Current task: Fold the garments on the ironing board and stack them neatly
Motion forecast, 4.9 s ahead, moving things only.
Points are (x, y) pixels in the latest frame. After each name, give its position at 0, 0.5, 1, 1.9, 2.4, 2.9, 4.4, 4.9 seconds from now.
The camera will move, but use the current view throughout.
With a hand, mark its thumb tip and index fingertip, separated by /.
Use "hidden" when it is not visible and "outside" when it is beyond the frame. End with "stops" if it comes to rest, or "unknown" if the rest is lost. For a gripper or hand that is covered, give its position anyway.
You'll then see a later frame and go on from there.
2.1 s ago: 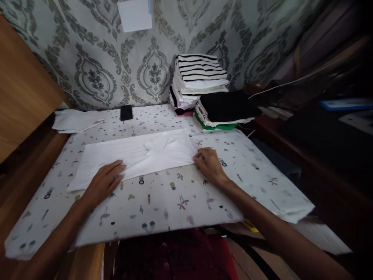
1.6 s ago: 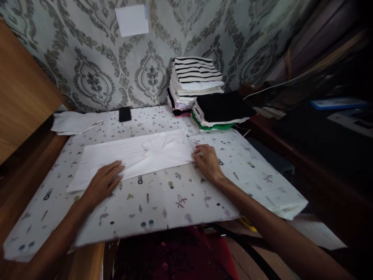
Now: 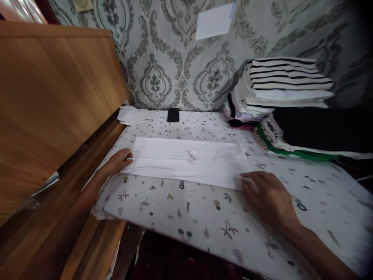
plain white garment: (189, 162) (189, 162) (190, 162) (190, 160) (188, 160) (191, 160) (209, 162) (205, 161)
left hand: (132, 159)/(131, 158) (132, 154)/(131, 152) (129, 149)/(131, 147) (144, 158)/(145, 147) (137, 137)/(137, 135) (141, 133)/(140, 131) (189, 150)/(189, 144) (180, 156)/(182, 151)
right hand: (240, 180)/(236, 178) (171, 181)/(164, 173) (172, 183)/(164, 176) (160, 188)/(156, 178) (129, 170)/(127, 169) (138, 164)/(135, 159) (202, 172)/(196, 162) (183, 146)/(181, 143)

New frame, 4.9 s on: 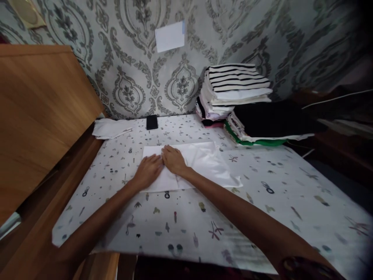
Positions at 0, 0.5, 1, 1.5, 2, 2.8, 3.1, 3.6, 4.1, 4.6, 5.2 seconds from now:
plain white garment: (185, 164) (186, 165) (185, 165) (185, 166) (184, 167) (185, 166) (186, 166) (186, 167) (208, 165) (211, 163) (211, 160)
left hand: (161, 164)/(163, 158) (149, 146)/(147, 146) (145, 146)/(147, 146) (143, 193)/(141, 187) (145, 188)/(146, 184) (140, 189)/(140, 184) (137, 189)/(137, 180) (152, 169)/(144, 170) (216, 150)/(211, 150) (227, 166)/(223, 153) (233, 186)/(227, 161)
right hand: (163, 153)/(161, 151) (163, 156)/(162, 149) (162, 156)/(161, 151) (150, 183)/(152, 177) (158, 184)/(158, 188) (162, 185)/(159, 187) (159, 190)/(156, 188) (179, 151)/(174, 151) (221, 142)/(199, 142) (242, 146)/(220, 141) (227, 157)/(225, 142)

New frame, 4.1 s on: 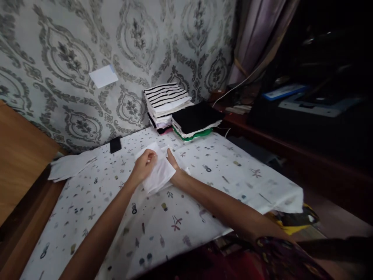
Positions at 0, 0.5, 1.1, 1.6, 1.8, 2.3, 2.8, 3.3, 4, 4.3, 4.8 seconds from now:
plain white garment: (159, 169) (164, 166) (163, 163) (164, 161) (165, 164) (164, 169) (162, 168) (160, 166) (164, 165) (167, 165) (166, 170)
left hand: (156, 156)/(155, 156) (173, 164)/(170, 154) (180, 179)/(173, 160) (164, 181)/(171, 173) (169, 185)/(173, 175) (144, 151)/(145, 151) (144, 154)/(145, 154) (151, 192)/(151, 190) (162, 177)/(163, 174) (171, 186)/(172, 172) (149, 175)/(146, 171)
right hand: (165, 147)/(150, 152) (180, 145)/(165, 146) (173, 156)/(172, 145) (175, 154)/(173, 140) (179, 153)/(174, 145) (158, 158)/(157, 153) (157, 159)/(156, 153) (166, 190)/(154, 172) (151, 165)/(146, 163) (141, 168)/(138, 164) (156, 155)/(157, 150)

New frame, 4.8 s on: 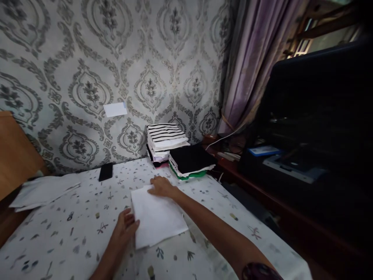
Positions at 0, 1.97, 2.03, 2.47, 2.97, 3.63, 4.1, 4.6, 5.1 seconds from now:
plain white garment: (157, 214) (165, 133) (164, 133) (168, 133) (165, 134) stops
white T-shirt with plaid letters: (45, 191) (45, 191) (45, 191) (49, 187) (51, 186) (94, 184) (83, 211) (66, 199) (98, 202)
left hand: (138, 219)/(134, 211) (157, 133)/(152, 129) (155, 136)/(150, 131) (74, 187)/(79, 180) (35, 185)/(34, 187) (9, 132)/outside (34, 194)/(19, 183) outside (91, 121)/(98, 122)
right hand: (148, 192)/(150, 186) (165, 128)/(166, 122) (160, 130)/(161, 124) (154, 133)/(156, 129) (127, 157)/(124, 155) (108, 175)/(109, 164) (104, 188)/(112, 185) (125, 189)/(118, 186) (109, 260)/(106, 249)

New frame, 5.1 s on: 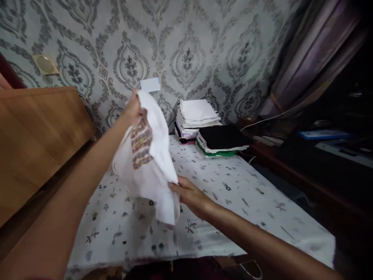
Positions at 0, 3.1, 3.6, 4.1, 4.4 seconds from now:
white T-shirt with plaid letters: (147, 156) (159, 188) (159, 183) (158, 179) (157, 176)
left hand: (144, 90)/(147, 93) (83, 237)/(95, 222) (112, 157)/(110, 159) (111, 151)/(109, 152) (114, 152)/(112, 153)
right hand: (166, 183)/(159, 180) (226, 227)/(236, 245) (176, 146)/(175, 147) (173, 137)/(174, 137) (175, 137)/(175, 137)

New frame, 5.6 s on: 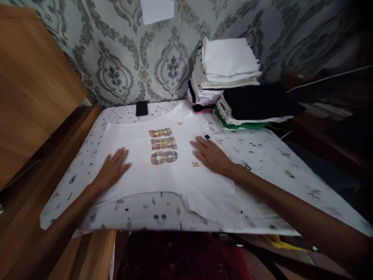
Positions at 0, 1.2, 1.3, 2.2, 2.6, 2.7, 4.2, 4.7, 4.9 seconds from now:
left hand: (127, 162)/(127, 151) (134, 139)/(135, 136) (125, 128)/(126, 125) (108, 134)/(110, 133) (105, 139)/(108, 139) (105, 139)/(108, 139) (111, 145)/(113, 142) (110, 145)/(113, 142) (115, 143)/(115, 137)
right hand: (195, 151)/(191, 142) (185, 118)/(184, 118) (177, 103)/(177, 102) (199, 132)/(196, 131) (202, 141)/(199, 140) (202, 140)/(199, 138) (205, 117)/(205, 117) (205, 119)/(203, 115) (196, 118)/(194, 115)

